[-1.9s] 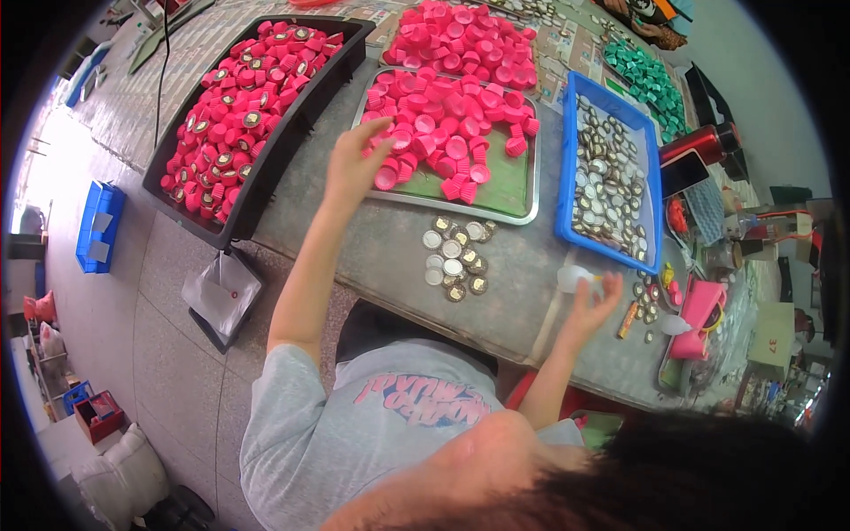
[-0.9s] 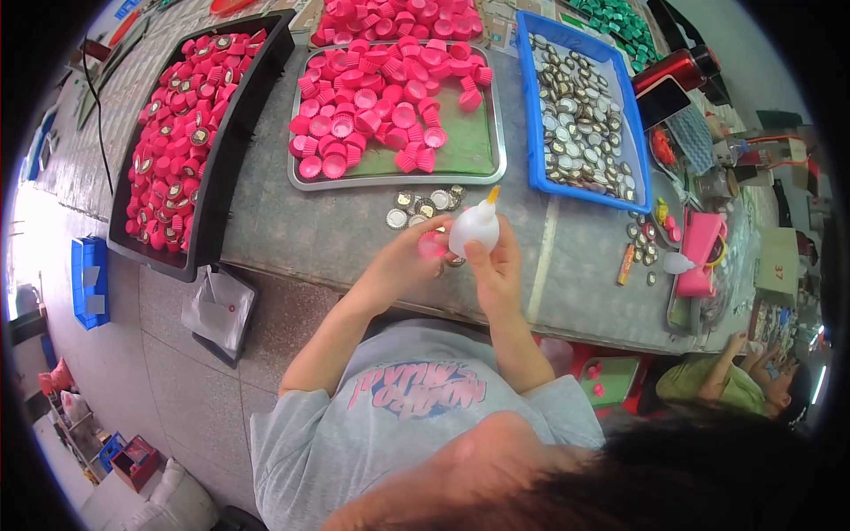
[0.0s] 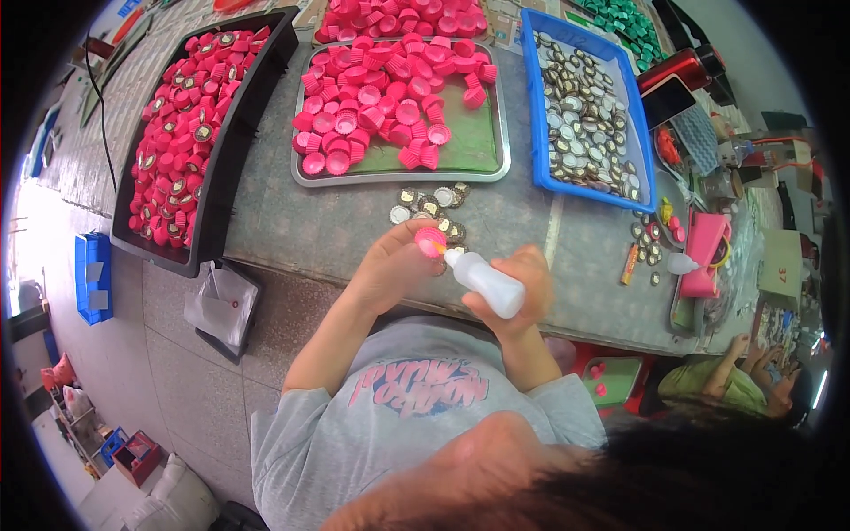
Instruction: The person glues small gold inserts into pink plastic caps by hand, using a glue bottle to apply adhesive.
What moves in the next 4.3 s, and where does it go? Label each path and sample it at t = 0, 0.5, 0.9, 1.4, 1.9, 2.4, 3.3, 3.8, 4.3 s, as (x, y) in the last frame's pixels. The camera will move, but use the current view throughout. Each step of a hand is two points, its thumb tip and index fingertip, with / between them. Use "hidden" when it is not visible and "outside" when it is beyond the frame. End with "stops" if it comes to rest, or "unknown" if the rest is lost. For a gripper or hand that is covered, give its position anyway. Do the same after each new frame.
white glue bottle with yellow nozzle: (487, 283) (478, 283) (513, 270) (563, 228) (556, 226) stops
pink plastic cap: (430, 242) (428, 241) (416, 239) (399, 221) (382, 207) (384, 212) (421, 231) (432, 241) (435, 240)
round gold insert: (458, 254) (458, 254) (458, 254) (458, 254) (458, 254) (480, 257) (481, 250) (437, 243) (439, 241)
left hand: (419, 243)/(435, 220) (421, 243)/(433, 223) (418, 252)/(414, 224) (399, 235)/(392, 207) (367, 216)/(378, 187) (368, 220)/(380, 191) (405, 235)/(416, 211) (420, 245)/(431, 221) (426, 250)/(436, 220)
right hand: (450, 297)/(495, 263) (446, 291)/(486, 262) (485, 276)/(521, 255) (553, 228)/(571, 213) (517, 256)/(537, 238) (482, 271)/(494, 249) (483, 266)/(493, 243) (442, 259)/(454, 229) (442, 259)/(453, 230)

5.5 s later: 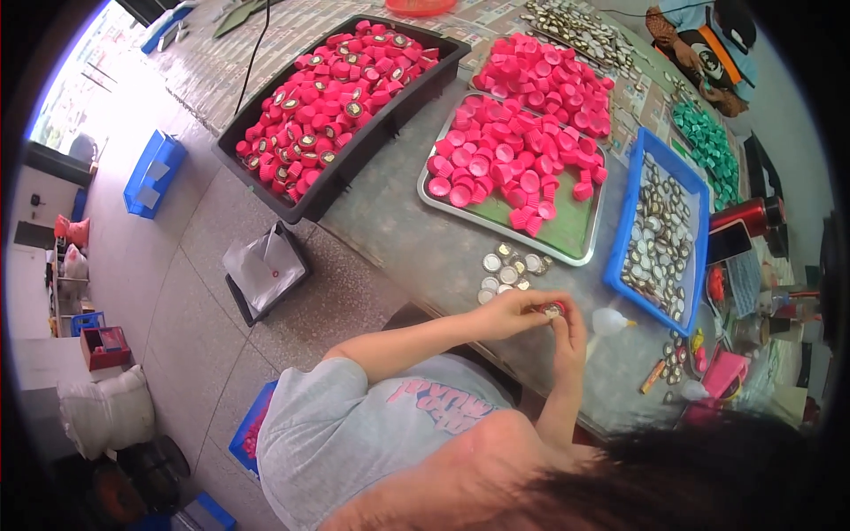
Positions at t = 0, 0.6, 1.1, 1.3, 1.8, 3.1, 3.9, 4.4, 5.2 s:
white glue bottle with yellow nozzle: (608, 321) (608, 321) (608, 321) (608, 321) (607, 323) (569, 341) (547, 334) (593, 330) (607, 314)
pink plastic cap: hidden hidden hidden hidden (476, 170) (516, 290) (515, 291) (502, 275) (478, 245)
left hand: (546, 318)/(565, 291) (533, 320)/(560, 300) (404, 119)/(411, 108) (464, 160)/(465, 148) (477, 174)/(480, 162) (506, 273)/(524, 276) (509, 281)/(520, 275) (495, 289)/(507, 267) (461, 239)/(488, 226)
right hand: (557, 316)/(559, 294) (541, 313)/(544, 295) (567, 321)/(575, 304) (611, 341)/(612, 332) (604, 324)/(622, 318) (541, 340)/(582, 331) (522, 330)/(559, 321) (583, 329)/(603, 327) (583, 321)/(600, 311)

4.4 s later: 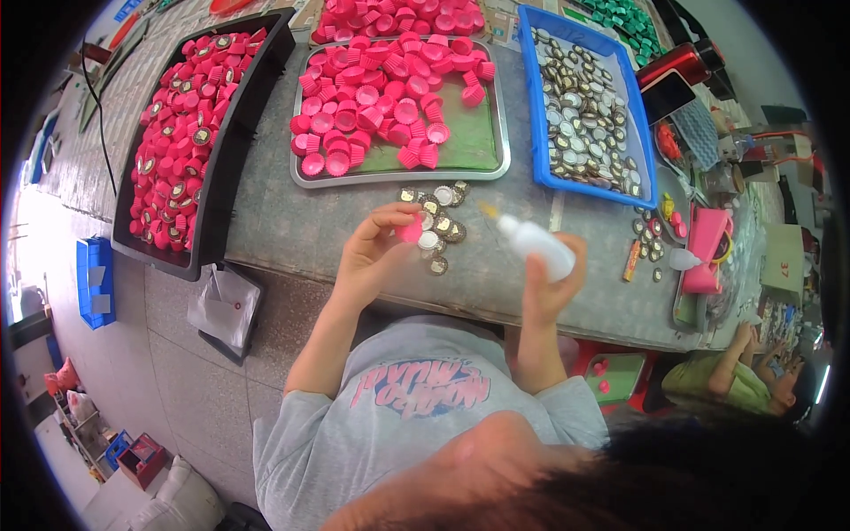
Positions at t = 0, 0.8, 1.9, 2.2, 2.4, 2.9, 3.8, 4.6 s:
white glue bottle with yellow nozzle: (538, 247) (549, 221) stops
pink plastic cap: (410, 228) (375, 207) (414, 227) (431, 238) (439, 245) (437, 246) (443, 242) (446, 241)
round gold insert: hidden hidden (486, 249) (483, 246) (470, 249) (444, 248) (446, 243) (447, 236)
left hand: (410, 246)/(411, 218) (353, 210)/(378, 181) (398, 231)/(412, 205) (416, 241)/(427, 215) (425, 249)/(438, 222) (426, 244)/(439, 222) (437, 250)/(443, 223) (435, 243)/(447, 223)
right hand: (524, 252)/(549, 239) (525, 238)/(540, 221) (492, 263)/(499, 236) (485, 263)/(496, 239) (473, 265)/(488, 238) (449, 264)/(462, 234) (448, 261)/(459, 236) (439, 252)/(443, 226)

